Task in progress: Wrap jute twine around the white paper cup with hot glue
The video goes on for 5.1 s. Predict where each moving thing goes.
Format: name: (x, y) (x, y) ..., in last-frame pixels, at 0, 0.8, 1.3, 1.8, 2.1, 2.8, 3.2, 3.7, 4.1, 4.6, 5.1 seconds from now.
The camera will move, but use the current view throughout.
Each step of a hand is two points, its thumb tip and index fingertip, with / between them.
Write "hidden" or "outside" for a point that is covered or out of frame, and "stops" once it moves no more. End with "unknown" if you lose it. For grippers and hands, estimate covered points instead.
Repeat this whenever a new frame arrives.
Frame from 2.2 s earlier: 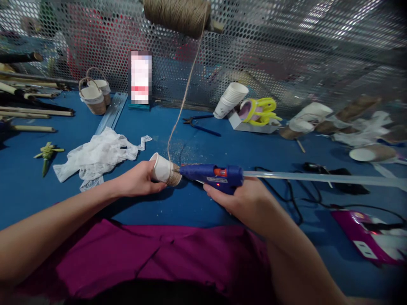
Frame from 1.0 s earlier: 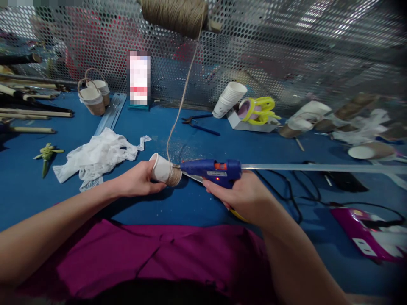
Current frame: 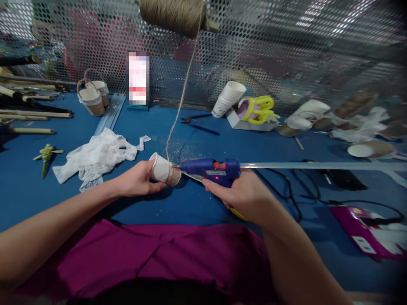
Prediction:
white paper cup wrapped in twine: (165, 170) (169, 173) (175, 187) (175, 185) (174, 185) (177, 192) stops
blue hot glue gun: (212, 170) (216, 146) (215, 152) stops
jute twine strand: (173, 129) (173, 129) (182, 146) (205, 150) (209, 149) (197, 153) (204, 152) (199, 153) (194, 155) (189, 156) (189, 157)
left hand: (166, 187)/(173, 177) (170, 190)/(173, 182) (173, 204)/(178, 199) (174, 202)/(175, 191) (173, 204)/(173, 193) (173, 210)/(181, 206) (172, 207)/(174, 200) (173, 211)/(180, 206) (172, 211)/(179, 206) (177, 211)/(178, 197) (175, 211)/(179, 207)
right hand: (204, 175)/(204, 182) (214, 149)/(216, 160) (184, 166)/(172, 166) (192, 173)/(190, 175) (194, 170)/(194, 174) (186, 168)/(185, 172) (192, 170)/(192, 177) (187, 169)/(187, 174) (184, 172)/(185, 178) (181, 169)/(184, 177) (182, 172)/(183, 182)

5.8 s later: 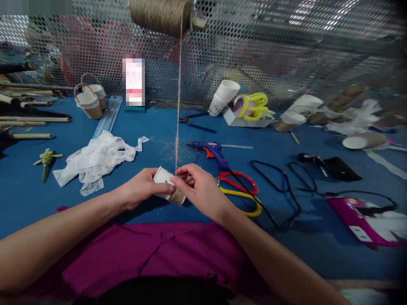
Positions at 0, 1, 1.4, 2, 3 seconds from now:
white paper cup wrapped in twine: (169, 186) (181, 216) (180, 215) (180, 217) (168, 176)
jute twine strand: (176, 159) (178, 161) (196, 141) (182, 140) (164, 130)
left hand: (177, 190)/(174, 183) (179, 226)/(184, 221) (180, 225)/(185, 219) (180, 228)/(188, 221) (173, 183)/(171, 177)
right hand: (173, 178)/(175, 176) (190, 195)/(182, 200) (194, 160)/(189, 156) (188, 159)/(180, 150) (214, 156)/(216, 152)

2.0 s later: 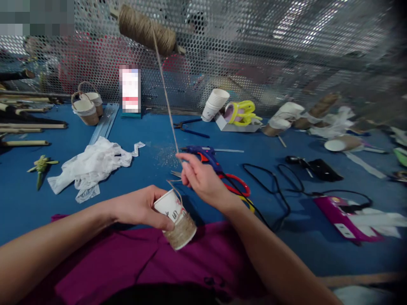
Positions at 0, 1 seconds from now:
white paper cup wrapped in twine: (176, 220) (164, 180)
jute twine strand: (176, 146) (159, 136)
left hand: (175, 231)/(183, 224) (168, 187)/(167, 181)
right hand: (183, 163)/(175, 154) (208, 160)/(209, 156)

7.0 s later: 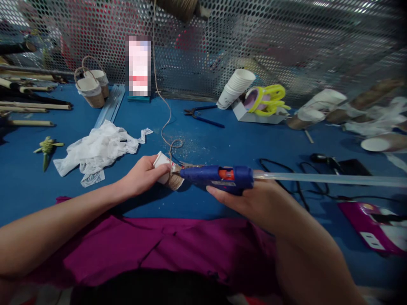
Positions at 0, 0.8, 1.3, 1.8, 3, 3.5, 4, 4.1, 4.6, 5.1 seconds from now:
blue hot glue gun: (219, 178) (222, 171) (222, 168) (224, 172) (222, 169) (223, 169) (224, 169) (224, 169) (229, 153) (227, 137)
left hand: (173, 166)/(174, 169) (173, 167)/(173, 173) (172, 169)/(172, 174) (171, 171)/(171, 175) (171, 173)/(171, 177) (170, 172)/(171, 177) (171, 171)/(172, 175) stops
right hand: (211, 186)/(209, 190) (234, 179)/(210, 181) (231, 177)/(209, 180) (232, 178)/(211, 185) (232, 178)/(210, 181) unknown

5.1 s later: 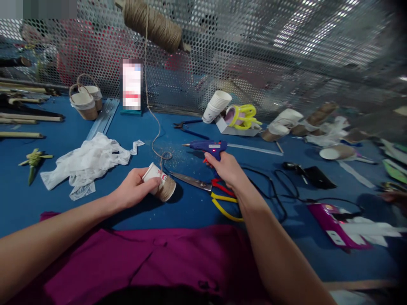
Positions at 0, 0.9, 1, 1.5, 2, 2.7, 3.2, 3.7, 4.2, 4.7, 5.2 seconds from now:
white paper cup wrapped in twine: (160, 183) (167, 191) (167, 190) (169, 191) (169, 191) (169, 190) (168, 191) (163, 180) (164, 179) (163, 176) (165, 181)
blue hot glue gun: (211, 148) (204, 155) stops
jute twine strand: (157, 138) (167, 159) (172, 155) (181, 156) (180, 156) (175, 159) (175, 160) (155, 142) stops
left hand: (162, 180)/(163, 183) (168, 195)/(161, 204) (168, 188)/(165, 195) (170, 189)/(171, 190) (169, 190)/(170, 192) (167, 192)/(167, 196) (167, 193)/(167, 196) (166, 175)/(169, 174) (166, 176)/(170, 175) (167, 175)/(168, 170) (169, 189)/(167, 190)
right hand: (204, 153)/(210, 160) (171, 177)/(170, 174) (176, 172)/(177, 171) (180, 171)/(182, 170) (177, 171)/(179, 171) (175, 174)/(177, 176) (174, 174)/(176, 177) (172, 179)/(175, 170) (166, 189)/(172, 170) (168, 189)/(172, 168) (170, 184)/(173, 167)

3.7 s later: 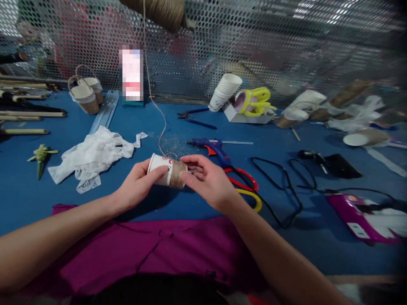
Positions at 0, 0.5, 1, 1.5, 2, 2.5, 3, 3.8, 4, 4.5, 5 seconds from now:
white paper cup wrapped in twine: (168, 172) (169, 172) (167, 168) (170, 173) (170, 177) (171, 178) (170, 181) (166, 173) (164, 172) (163, 171) (160, 166)
blue hot glue gun: (212, 147) (212, 147) (212, 147) (212, 147) (212, 147) (212, 147) (212, 147) (210, 145) (216, 138) (216, 141) (213, 155)
left hand: (170, 167)/(173, 166) (171, 168)/(175, 167) (171, 167)/(172, 162) (173, 182)/(172, 183) (176, 183)/(173, 186) (176, 182)/(172, 182) (178, 181)/(171, 187) (168, 169)/(168, 176) (166, 167)/(167, 174) (164, 165)/(166, 171) (161, 159)/(162, 168)
right hand: (177, 171)/(180, 162) (171, 181)/(176, 162) (173, 181)/(176, 160) (175, 176)/(178, 159) (176, 173)/(177, 163) (179, 170)/(176, 165) (181, 171)/(168, 169) (216, 156)/(216, 152) (219, 152)/(220, 145) (207, 157)/(202, 155) unknown

